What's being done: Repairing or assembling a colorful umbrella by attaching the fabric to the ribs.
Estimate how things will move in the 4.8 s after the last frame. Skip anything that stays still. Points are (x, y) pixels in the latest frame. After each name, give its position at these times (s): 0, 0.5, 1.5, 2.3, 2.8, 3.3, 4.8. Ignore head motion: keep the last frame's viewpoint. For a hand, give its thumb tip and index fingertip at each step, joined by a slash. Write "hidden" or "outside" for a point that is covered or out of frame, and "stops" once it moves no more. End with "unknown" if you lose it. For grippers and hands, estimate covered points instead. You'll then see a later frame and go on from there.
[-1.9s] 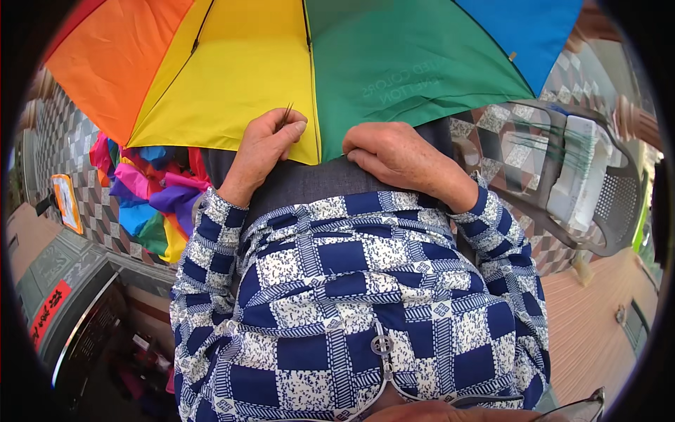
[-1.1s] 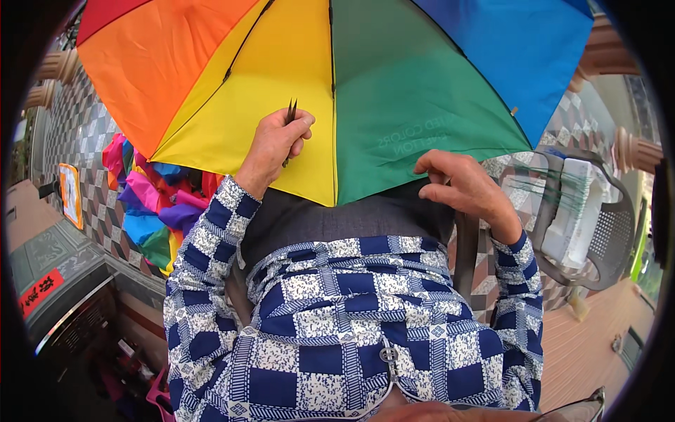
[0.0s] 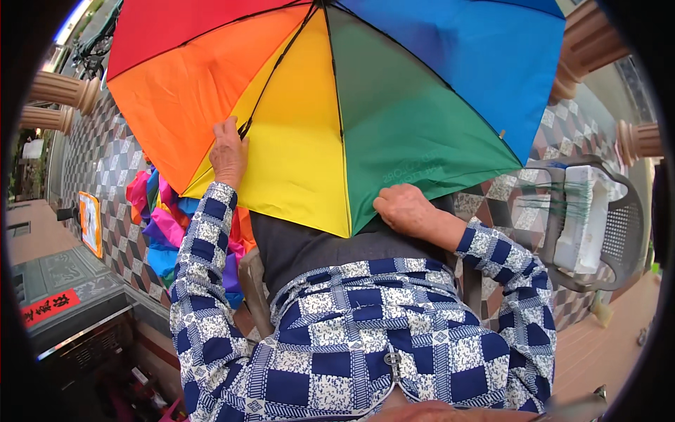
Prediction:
rainbow umbrella: (337, 84) (341, 59) (323, 128) (323, 128) (323, 128) (326, 131) (324, 135)
small dark thread snips: (244, 130) (261, 131) (306, 112) (328, 111) (330, 110) (330, 99) (328, 105)
needle with dark green thread: hidden hidden (402, 77) (356, 98) (353, 97) (351, 97) (608, 101)
left hand: (245, 138)/(233, 118) (247, 136)/(246, 130) (323, 107)/(322, 110) (340, 104)/(344, 107) (343, 104)/(344, 108) (345, 96)/(343, 101) (341, 97)/(342, 103)
right hand: (384, 215)/(388, 211) (439, 217)/(437, 213) (411, 73)/(403, 75) (364, 96)/(364, 96) (357, 93)/(355, 93) (356, 94)/(354, 93) (618, 102)/(617, 97)

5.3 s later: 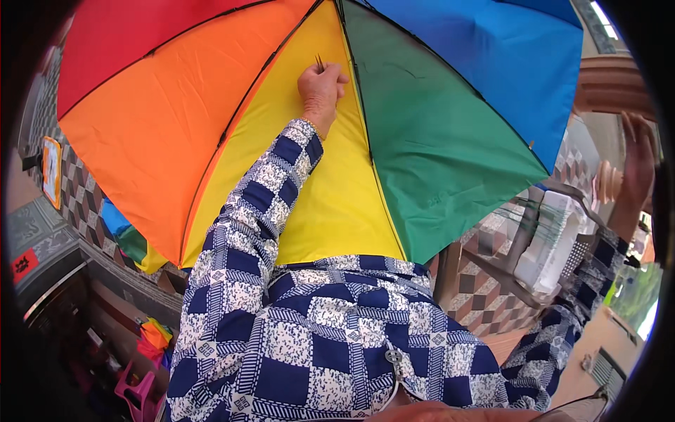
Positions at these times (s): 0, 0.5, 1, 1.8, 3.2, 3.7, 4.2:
small dark thread snips: (321, 68) (329, 70) (330, 71) (321, 68) (323, 71) (337, 67) (335, 66)
needle with dark green thread: (628, 121) (368, 62) (362, 67) (348, 66) (351, 61) (361, 67) (366, 73)
left hand: (338, 65)/(337, 69) (348, 68)/(347, 70) (347, 68)/(347, 70) (341, 63)/(339, 68) (338, 60)/(339, 67) (350, 60)/(350, 66) (352, 62)/(351, 69)
right hand: (645, 130)/(638, 115) (380, 65)/(378, 65) (374, 67)/(369, 66) (365, 69)/(360, 64) (372, 72)/(371, 67) (372, 75)/(370, 71) (379, 74)/(378, 74)

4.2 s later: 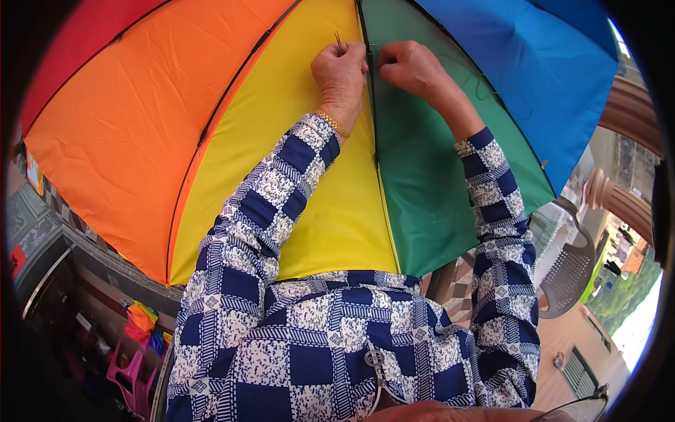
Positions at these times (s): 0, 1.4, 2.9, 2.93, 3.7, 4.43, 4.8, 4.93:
rainbow umbrella: (325, 100) (325, 100) (325, 100) (325, 100) (325, 100) (325, 100) (332, 116) (322, 106)
small dark thread snips: (342, 49) (379, 29) (381, 54) (381, 54) (379, 34) (339, 36) (351, 62) (341, 40)
needle with dark green thread: (377, 58) (626, 143) (346, 98) (346, 98) (373, 74) (463, 120) (507, 127) (524, 131)
left hand: (362, 45)/(360, 53) (381, 32)/(376, 29) (389, 66)/(377, 62) (389, 67)/(377, 62) (401, 52)/(391, 52) (362, 41)/(348, 46) (364, 74)/(348, 73) (353, 60)/(336, 57)
right hand: (391, 61)/(390, 61) (607, 120)/(603, 106) (332, 116)/(337, 103) (332, 116)/(337, 103) (372, 79)/(370, 71) (472, 124)/(464, 124) unknown

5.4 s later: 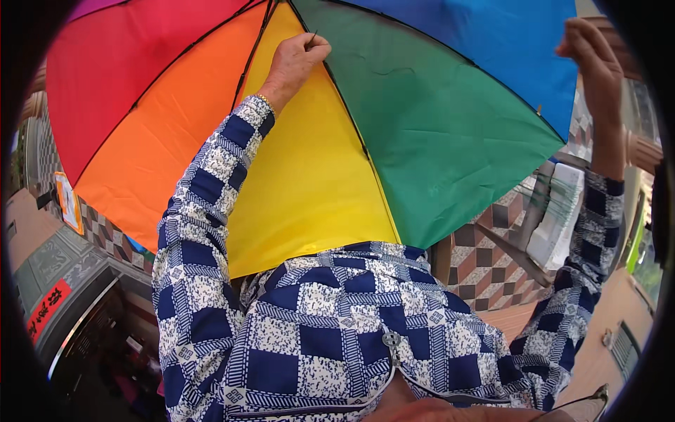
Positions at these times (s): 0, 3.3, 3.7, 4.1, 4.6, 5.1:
rainbow umbrella: (306, 100) (328, 132) (291, 116) (288, 113) (291, 119) (288, 126)
small dark thread snips: (310, 42) hidden hidden (279, 105) (288, 109) (277, 105)
left hand: (328, 49)/(322, 52) outside outside (289, 111)/(275, 116) (294, 113)/(285, 119) (293, 107)/(286, 117)
right hand: (579, 36)/(565, 23) (434, 216)/(432, 214) (494, 126)/(494, 122) (495, 124)/(492, 120) (499, 124)/(497, 119) (513, 121)/(511, 112)

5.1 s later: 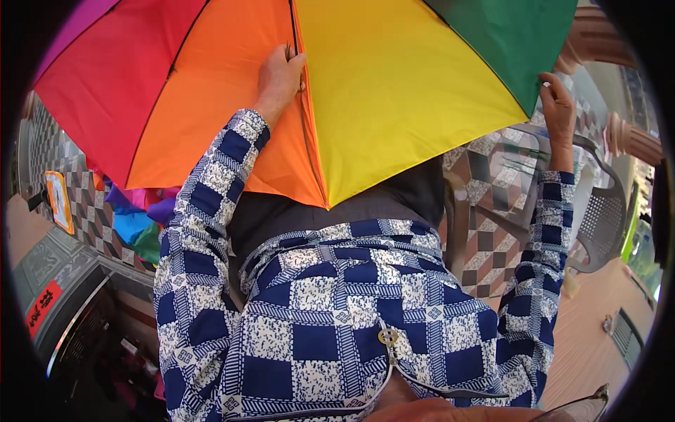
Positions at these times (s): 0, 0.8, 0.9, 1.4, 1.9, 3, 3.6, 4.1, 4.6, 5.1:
small dark thread snips: (289, 54) (289, 79) (286, 79) (278, 88) (278, 87) (279, 86) (281, 85) (279, 82) stops
needle with dark green thread: hidden (411, 46) (350, 58) (319, 69) (315, 78) (309, 73) (311, 72) stops
left hand: (308, 57)/(299, 69) (297, 64)/(301, 70) (297, 66)/(302, 72) (285, 70)/(289, 74) (284, 70)/(290, 74) (296, 71)/(297, 75) (299, 70)/(300, 75) (291, 69)/(292, 74) (291, 68)/(292, 73) (296, 68)/(297, 73)
right hand: (545, 86)/(542, 76) (428, 48)/(418, 40) (368, 58)/(359, 55) (326, 72)/(326, 68) (320, 78)/(323, 80) (315, 72)/(312, 67) (313, 73)/(310, 70) (316, 75)/(319, 75) (311, 81)/(323, 86) (315, 79)/(320, 84)

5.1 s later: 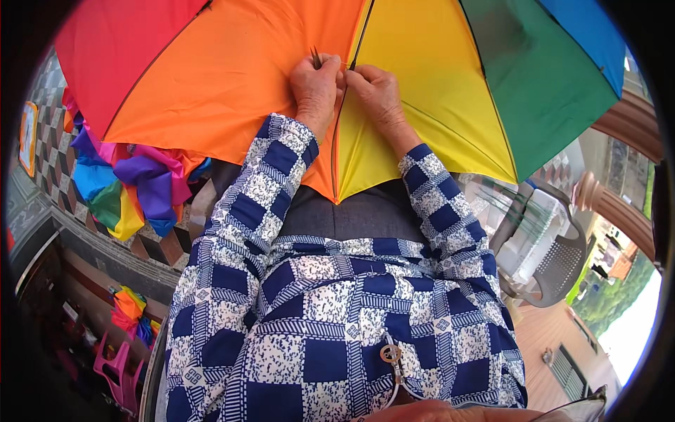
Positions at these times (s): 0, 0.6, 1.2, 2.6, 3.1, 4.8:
rainbow umbrella: (348, 72) (351, 74) (353, 77) (360, 70) (363, 71) (352, 65)
small dark thread snips: (317, 63) (322, 62) (324, 65) (331, 61) (335, 64) (321, 49)
needle with dark green thread: (346, 72) (349, 72) (349, 78) (362, 70) (365, 72) (398, 56)
left hand: (337, 57)/(335, 62) (342, 56)/(341, 62) (343, 64)/(343, 69) (352, 54)/(348, 60) (355, 57)/(354, 63) (342, 46)/(341, 50)
right hand: (351, 75)/(351, 81) (351, 74)/(354, 80) (351, 78)/(355, 84) (362, 72)/(362, 75) (368, 73)/(365, 77) (406, 56)/(407, 56)

